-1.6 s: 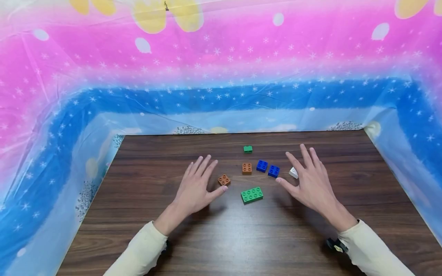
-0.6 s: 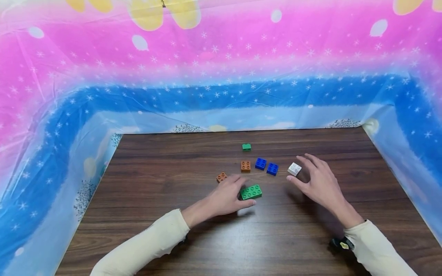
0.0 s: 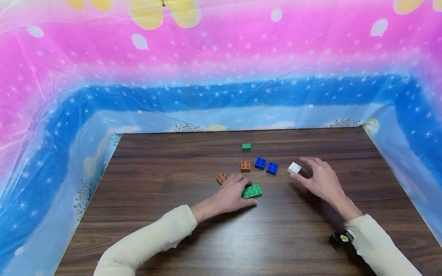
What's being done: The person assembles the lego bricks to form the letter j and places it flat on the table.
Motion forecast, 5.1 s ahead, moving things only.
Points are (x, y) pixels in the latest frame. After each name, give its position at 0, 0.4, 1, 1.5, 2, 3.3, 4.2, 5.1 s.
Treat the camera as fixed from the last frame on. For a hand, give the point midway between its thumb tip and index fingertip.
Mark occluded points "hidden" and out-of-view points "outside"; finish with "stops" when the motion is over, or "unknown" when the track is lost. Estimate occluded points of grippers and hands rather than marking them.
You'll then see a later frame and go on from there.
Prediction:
white square lego brick: (294, 169) (294, 169) (294, 169) (294, 168) (296, 167) (286, 167) (268, 178) (261, 187)
right hand: (289, 165) (287, 165) (286, 166) (286, 167) (288, 166) (277, 167) (259, 177) (253, 185)

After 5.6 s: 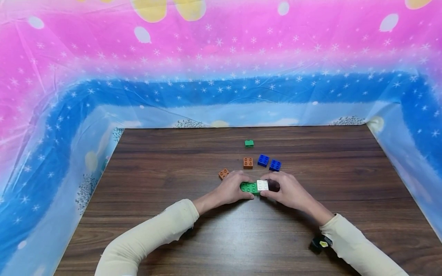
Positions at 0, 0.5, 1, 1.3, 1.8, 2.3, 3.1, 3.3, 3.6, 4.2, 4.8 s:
left hand: (249, 188) (250, 188) (250, 188) (250, 188) (250, 188) (248, 187) (225, 169) stops

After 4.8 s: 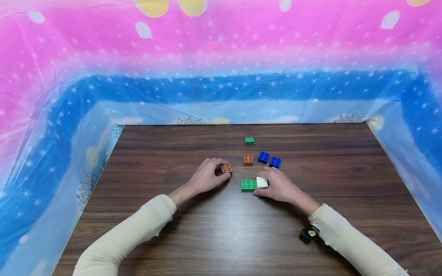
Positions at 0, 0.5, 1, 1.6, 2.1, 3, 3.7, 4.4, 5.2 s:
orange square lego brick: (227, 169) (232, 167) (239, 177) (240, 181) (241, 182) (241, 183) (240, 182) (241, 182) (244, 184)
left hand: (224, 168) (231, 166) (237, 176) (239, 179) (238, 180) (239, 181) (239, 182) (239, 181) (252, 182)
right hand: (248, 183) (248, 184) (248, 184) (248, 184) (248, 184) (248, 184) (248, 184) (250, 183) (260, 181)

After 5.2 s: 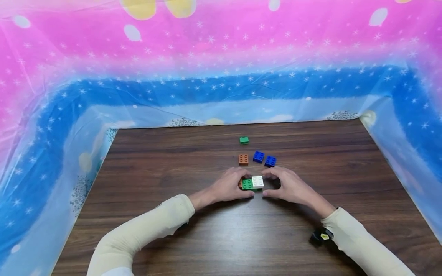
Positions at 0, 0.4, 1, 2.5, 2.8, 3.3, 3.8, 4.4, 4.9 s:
blue square lego brick: (271, 161) (271, 161) (271, 161) (271, 161) (272, 161) (274, 160) (272, 160) (267, 169) (263, 177)
right hand: (256, 181) (263, 177) (266, 163) (264, 161) (265, 161) (267, 159) (264, 160) (259, 169) (256, 177)

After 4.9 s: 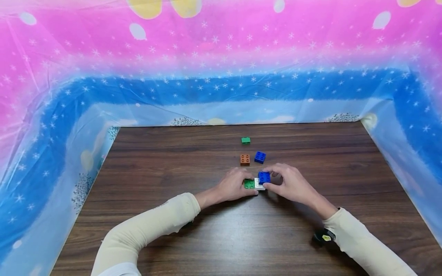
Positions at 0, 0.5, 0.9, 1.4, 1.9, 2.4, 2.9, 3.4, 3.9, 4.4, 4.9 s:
right hand: (257, 176) (253, 178) (253, 179) (253, 179) (252, 180) (253, 180) (253, 180) (253, 179) (256, 169) (258, 158) (255, 155)

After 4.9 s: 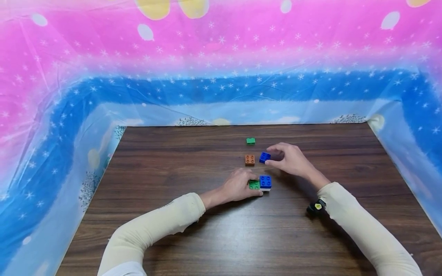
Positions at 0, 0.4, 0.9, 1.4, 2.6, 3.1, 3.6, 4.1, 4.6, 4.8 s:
blue square lego brick: (264, 158) (264, 158) (266, 157) (267, 157) (271, 157) (270, 162) (269, 170) (268, 176) stops
right hand: (260, 155) (258, 155) (257, 157) (260, 156) (263, 157) (261, 162) (261, 170) (259, 175) stops

